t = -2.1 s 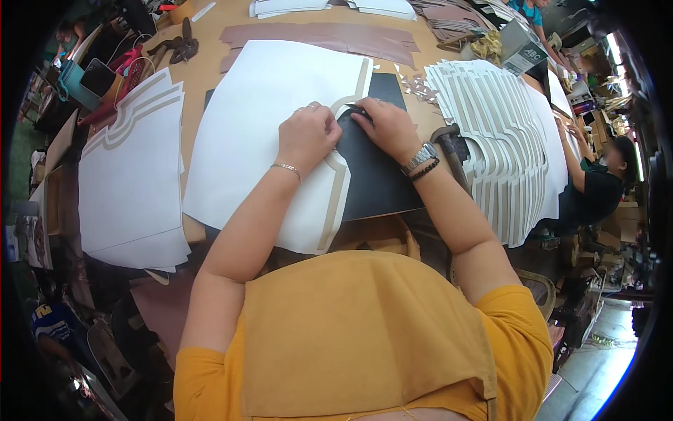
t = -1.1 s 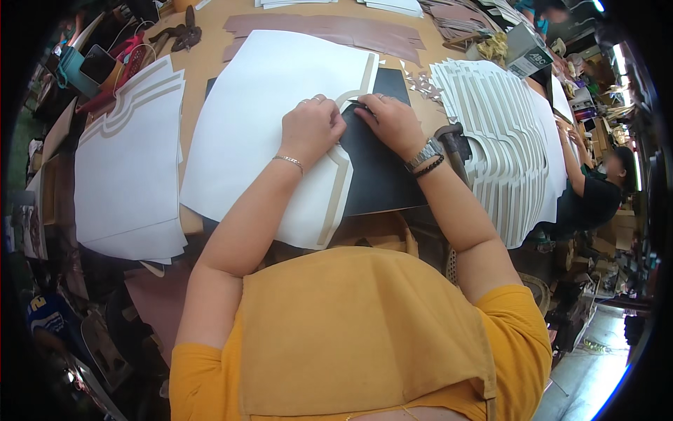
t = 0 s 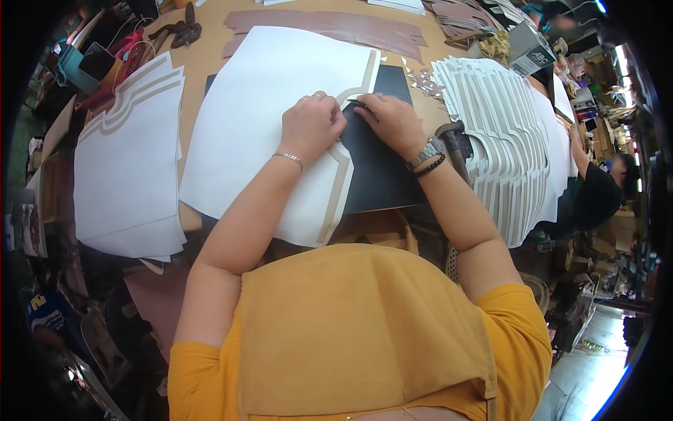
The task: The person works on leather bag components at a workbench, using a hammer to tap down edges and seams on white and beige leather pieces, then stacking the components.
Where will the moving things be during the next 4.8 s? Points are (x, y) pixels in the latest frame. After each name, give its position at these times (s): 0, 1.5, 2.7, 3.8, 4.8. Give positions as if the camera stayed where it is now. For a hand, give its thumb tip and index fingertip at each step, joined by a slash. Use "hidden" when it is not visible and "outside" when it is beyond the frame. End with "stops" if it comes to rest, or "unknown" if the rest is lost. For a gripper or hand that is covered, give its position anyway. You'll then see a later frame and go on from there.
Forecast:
white leather panel with beige trim: (272, 132) (287, 153) (318, 176) (312, 186) (306, 189)
dark metal hammer: (456, 152) (456, 152) (456, 152) (409, 127) (369, 122)
black thread snips: (361, 104) (437, 105) stops
left hand: (337, 113)/(333, 115) (287, 184)/(299, 116) (360, 131)/(363, 120) (347, 133)/(356, 127) (315, 162)/(301, 142)
right hand: (359, 111)/(363, 104) (330, 188)/(319, 140) (393, 130)/(386, 121) (409, 146)/(417, 143) (375, 142)/(387, 138)

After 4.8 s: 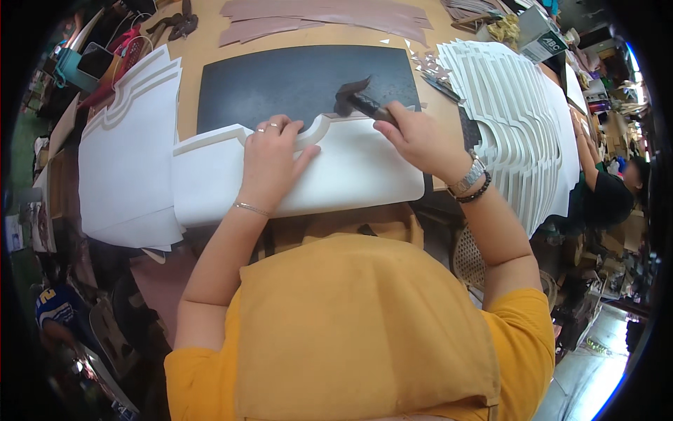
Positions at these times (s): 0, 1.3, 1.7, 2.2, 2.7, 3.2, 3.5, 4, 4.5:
white leather panel with beige trim: (305, 177) (319, 174) (320, 175) (319, 173) (318, 172) (319, 173) (318, 173) (318, 174) (335, 163)
dark metal hammer: (370, 107) (388, 109) (374, 92) (375, 101) (376, 103) (375, 101) (369, 109) (370, 110) (375, 87)
left hand: (315, 148)/(300, 128) (342, 118)/(340, 113) (344, 117)/(342, 112) (334, 122)/(327, 113) (333, 129)/(330, 119) (331, 130)/(329, 127) (330, 131)/(328, 127) (326, 136)/(325, 130) (332, 111)/(322, 102)
right hand: (376, 127)/(390, 124) (390, 128)/(403, 126) (377, 112)/(391, 108) (380, 120)/(392, 115) (384, 123)/(393, 116) (381, 120)/(393, 113) (380, 128)/(397, 121) (378, 130)/(392, 122) (382, 105)/(393, 104)

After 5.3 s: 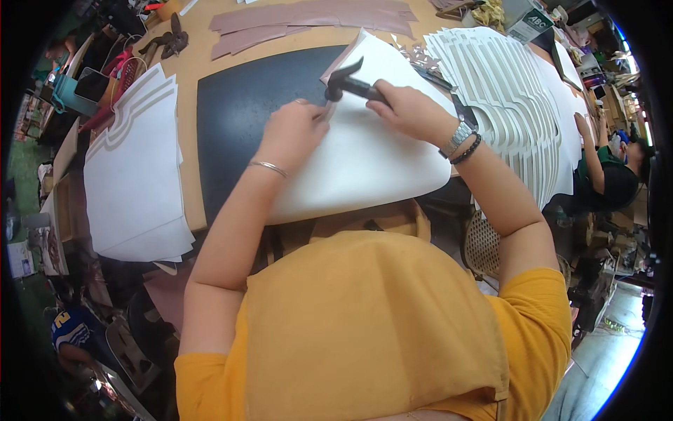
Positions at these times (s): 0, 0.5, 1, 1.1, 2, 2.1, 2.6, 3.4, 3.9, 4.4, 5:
white leather panel with beige trim: (347, 160) (354, 167) (353, 166) (353, 167) (359, 163) (359, 164) (358, 164) (360, 163) (357, 169) (354, 166) (352, 166)
dark metal hammer: (361, 89) (361, 99) (362, 105) (361, 103) (358, 131) (358, 132) (350, 124) (365, 135) (351, 142) stops
left hand: (326, 122)/(320, 115) (327, 136)/(320, 128) (323, 147)/(317, 138) (320, 149)/(315, 140) (303, 157)/(298, 144) (302, 158)/(300, 148) (300, 159)/(303, 152) (311, 145)/(306, 146) (311, 160)/(310, 155) (311, 158)/(307, 151) (300, 160)/(297, 159)
right hand: (371, 104)/(382, 96) (373, 115)/(383, 106) (372, 126)/(384, 117) (371, 127)/(383, 117) (368, 149)/(382, 140) (367, 150)/(382, 142) (355, 144)/(368, 134) (369, 153)/(383, 148) (359, 158)/(375, 148) (361, 164)/(379, 153) (358, 164)/(375, 156)

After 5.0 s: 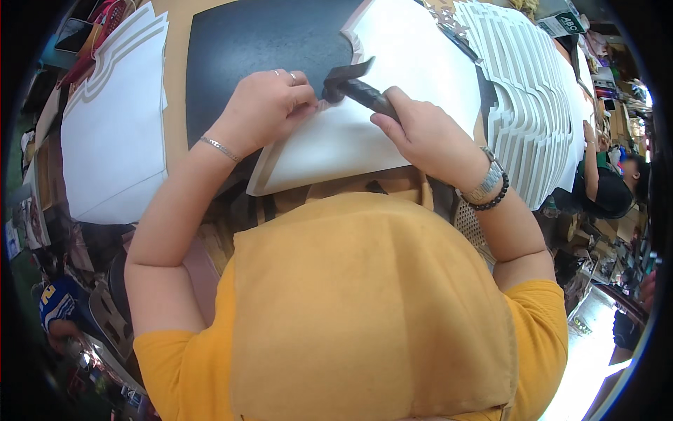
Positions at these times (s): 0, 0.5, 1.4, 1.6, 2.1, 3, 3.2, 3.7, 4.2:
dark metal hammer: (366, 95) (362, 98) (361, 102) (358, 99) (351, 99) (363, 75) (363, 75) (347, 52) (335, 71)
left hand: (307, 108)/(304, 106) (310, 108)/(305, 106) (300, 110)/(299, 99) (300, 110)/(299, 104) (297, 133)/(286, 122) (303, 85)/(295, 69) (301, 83)/(295, 71) (294, 92)/(299, 77) (277, 111)/(283, 92)
right hand: (377, 119)/(395, 113) (373, 120)/(392, 113) (372, 127)/(392, 121) (368, 121)/(386, 114) (362, 120)/(381, 112) (369, 97)/(384, 93) (371, 98)/(384, 93) (354, 74)/(369, 68) (344, 88)/(357, 77)

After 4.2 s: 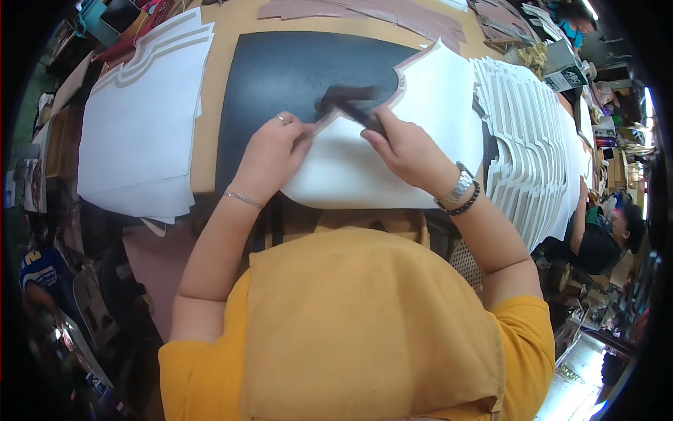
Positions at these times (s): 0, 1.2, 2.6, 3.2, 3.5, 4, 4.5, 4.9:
white leather panel with beige trim: (373, 161) (363, 150) (90, 329) (176, 277) (181, 278) (167, 255) stops
white leather panel with beige trim: (139, 124) (139, 124) (139, 124) (139, 124) (139, 124) (139, 127) (101, 101) (282, 106)
dark metal hammer: (363, 116) (420, 105) (489, 156) stops
left hand: (304, 142)/(311, 126) (218, 124)/(210, 112) (93, 298)/(96, 293) (192, 276)/(177, 288) (172, 285)/(155, 294) (168, 103)/(148, 93) (103, 89)/(110, 87) (324, 151)/(330, 127)
right hand: (368, 132)/(379, 122) (420, 132)/(427, 118) (403, 100)/(406, 88) (399, 104)/(402, 94) (400, 104)/(404, 93) (393, 108)/(399, 97) (402, 104)/(408, 93) (463, 97)/(466, 90)

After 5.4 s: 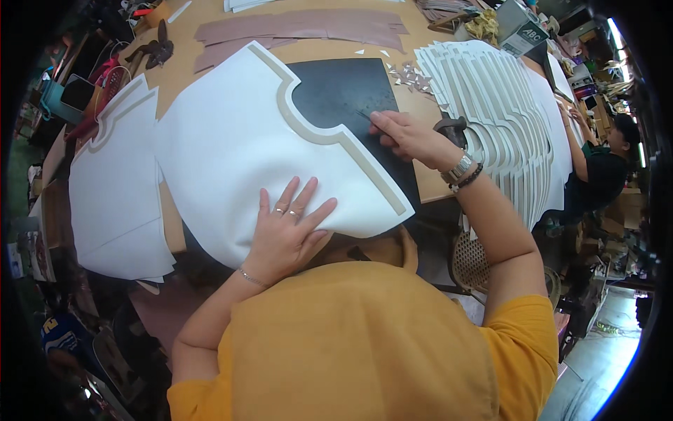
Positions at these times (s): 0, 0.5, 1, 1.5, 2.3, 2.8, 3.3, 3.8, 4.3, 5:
white leather panel with beige trim: (263, 168) (260, 168) (260, 167) (260, 166) (284, 197) (277, 204) (286, 209) (295, 212) (299, 216) (169, 142)
black thread snips: (373, 120) (367, 145) (363, 143) (399, 120) (344, 162) (335, 138) (303, 150) (306, 155) (304, 151) (363, 133)
left hand: (321, 232)/(333, 203) (325, 242)/(334, 214) (327, 242)/(336, 214) (315, 242)/(311, 189) (275, 143)/(267, 105) (275, 148)/(270, 140) (272, 152)/(269, 144) (280, 153)/(276, 147) (286, 159)/(284, 155) (204, 115)/(181, 93)
right hand: (373, 114)/(373, 136) (365, 135)/(370, 162) (362, 136)/(369, 161) (400, 109)/(391, 127) (336, 171)/(346, 157) (322, 147)/(332, 139) (303, 153)/(304, 167) (302, 155)/(306, 182) (303, 153)/(305, 179) (346, 143)/(358, 126)

